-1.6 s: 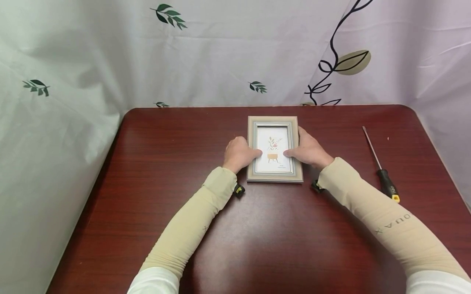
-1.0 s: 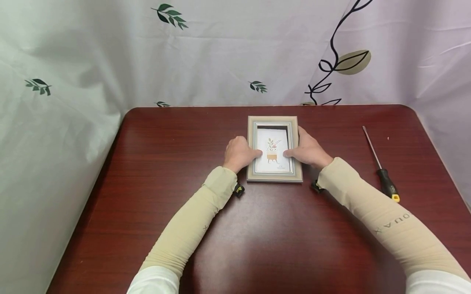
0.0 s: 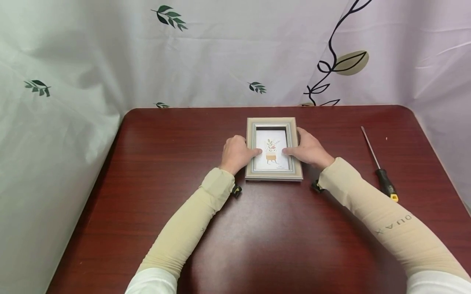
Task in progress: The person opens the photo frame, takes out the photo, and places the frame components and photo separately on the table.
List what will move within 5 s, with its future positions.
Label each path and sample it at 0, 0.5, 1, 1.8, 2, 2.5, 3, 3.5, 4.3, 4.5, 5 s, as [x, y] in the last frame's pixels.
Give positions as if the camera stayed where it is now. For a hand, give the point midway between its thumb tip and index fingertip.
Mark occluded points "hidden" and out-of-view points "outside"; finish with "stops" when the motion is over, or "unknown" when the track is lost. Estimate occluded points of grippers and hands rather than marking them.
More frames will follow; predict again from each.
beige wooden picture frame: [274, 148] [269, 147] [262, 145] [233, 143] [226, 143] [210, 145] [203, 148] stops
left hand: [251, 152] [247, 149] [239, 148] [210, 147] [204, 147] [188, 150] [180, 152] [181, 153] [189, 132] [206, 127] [246, 138]
right hand: [289, 139] [287, 136] [280, 136] [251, 139] [243, 140] [225, 144] [216, 148] [216, 149] [233, 139] [245, 134] [268, 140]

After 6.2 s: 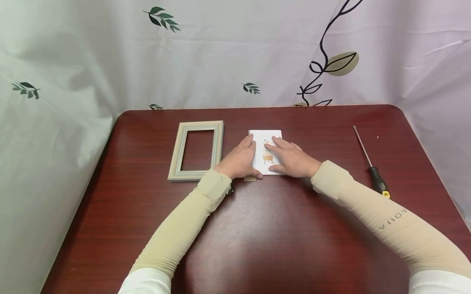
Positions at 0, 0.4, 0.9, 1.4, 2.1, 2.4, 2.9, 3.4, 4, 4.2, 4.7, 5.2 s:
white photo with plant print: [266, 152] [269, 152] [272, 152] [274, 152] [280, 152] [281, 152] [283, 152] stops

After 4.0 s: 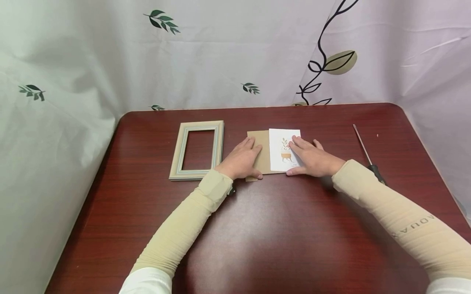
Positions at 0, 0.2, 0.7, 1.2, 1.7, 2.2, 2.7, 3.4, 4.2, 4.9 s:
clear plastic sheet: hidden hidden [287, 149] [287, 149] [300, 149] [300, 149] [302, 147] [309, 149] [322, 148] [325, 145]
right hand: [287, 158] [286, 156] [286, 155] [288, 157] [294, 158] [294, 152] [286, 155] [297, 156] [312, 155] [289, 152]

